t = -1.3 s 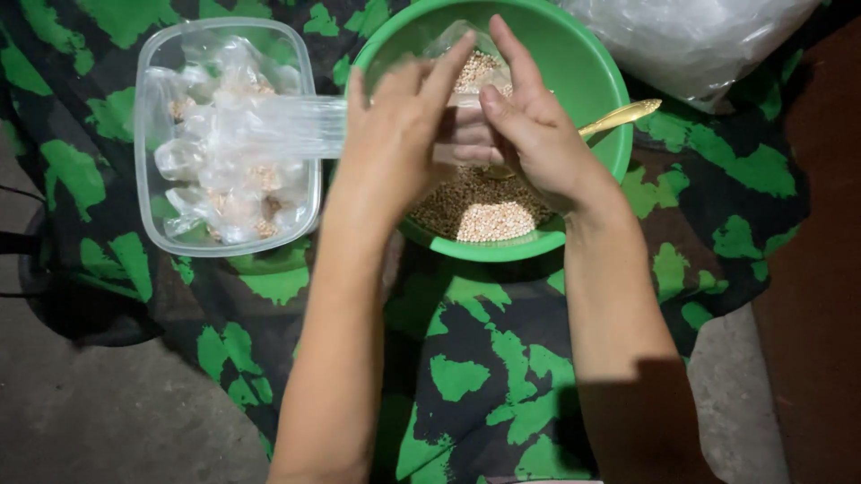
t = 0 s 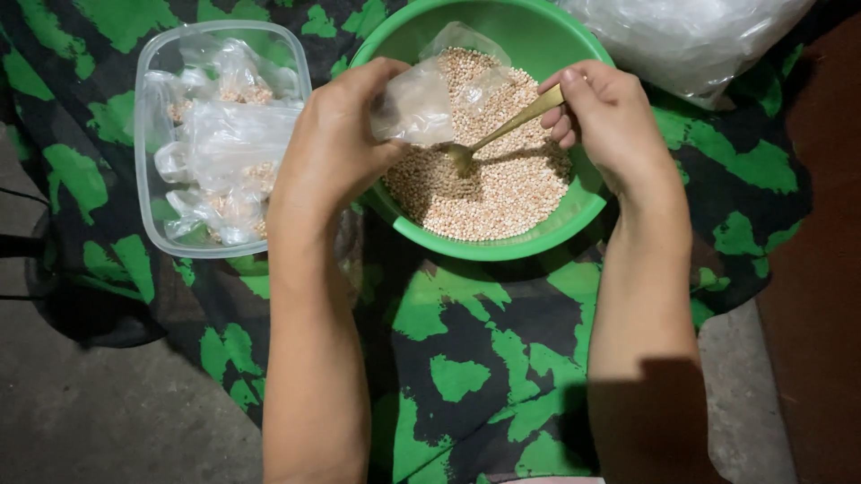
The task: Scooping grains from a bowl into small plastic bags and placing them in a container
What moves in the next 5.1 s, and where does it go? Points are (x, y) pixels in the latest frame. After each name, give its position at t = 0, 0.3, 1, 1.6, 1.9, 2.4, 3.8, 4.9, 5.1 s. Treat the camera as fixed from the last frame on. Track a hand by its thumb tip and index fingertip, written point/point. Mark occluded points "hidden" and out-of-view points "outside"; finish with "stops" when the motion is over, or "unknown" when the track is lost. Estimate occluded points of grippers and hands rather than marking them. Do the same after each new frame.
gold spoon: (515, 121) (587, 99) (577, 87) (570, 109) (578, 106) stops
small clear plastic bag: (390, 114) (313, 134) (336, 136) (488, 78) (507, 82) (595, 69) (562, 60) (559, 79) (591, 64)
left hand: (390, 156)/(402, 73) (408, 164)/(430, 81) (448, 171)/(456, 104) (535, 92)/(534, 12) (574, 88)/(555, 29) (555, 131)/(551, 74) (541, 137)/(547, 134) (529, 103)/(514, 96) (534, 101)/(524, 95)
right hand: (572, 71)/(550, 88) (699, 39)/(669, 48) (678, 19)/(642, 27) (627, 68)/(623, 69) (619, 56)/(626, 33) (676, 40)/outside (605, 78)/outside (644, 43)/outside (614, 47)/outside

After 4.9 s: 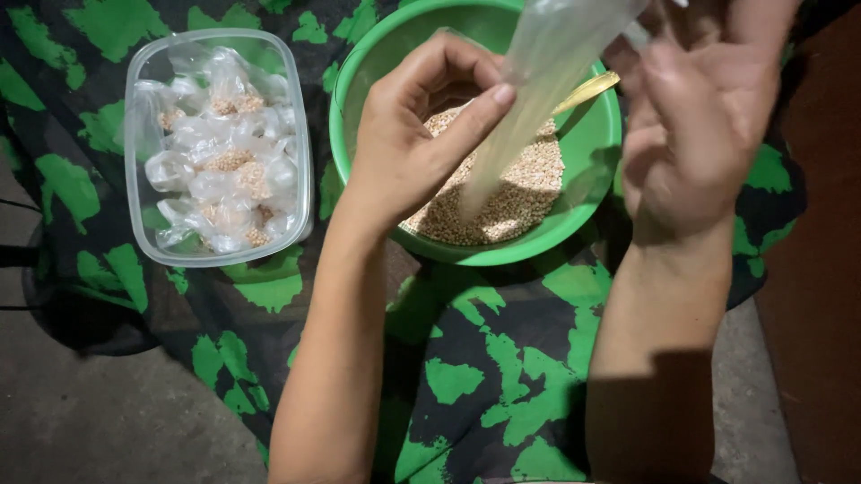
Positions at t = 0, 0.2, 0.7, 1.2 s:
small clear plastic bag: (541, 81) (571, 65) (596, 90) (531, 121)
left hand: (511, 105)/(496, 98) (516, 103)/(506, 97) (532, 152)/(557, 145) (501, 142)/(511, 112)
right hand: (625, 44)/outside (594, 48)/outside (690, 49)/(756, 53) (520, 133)/(543, 94)

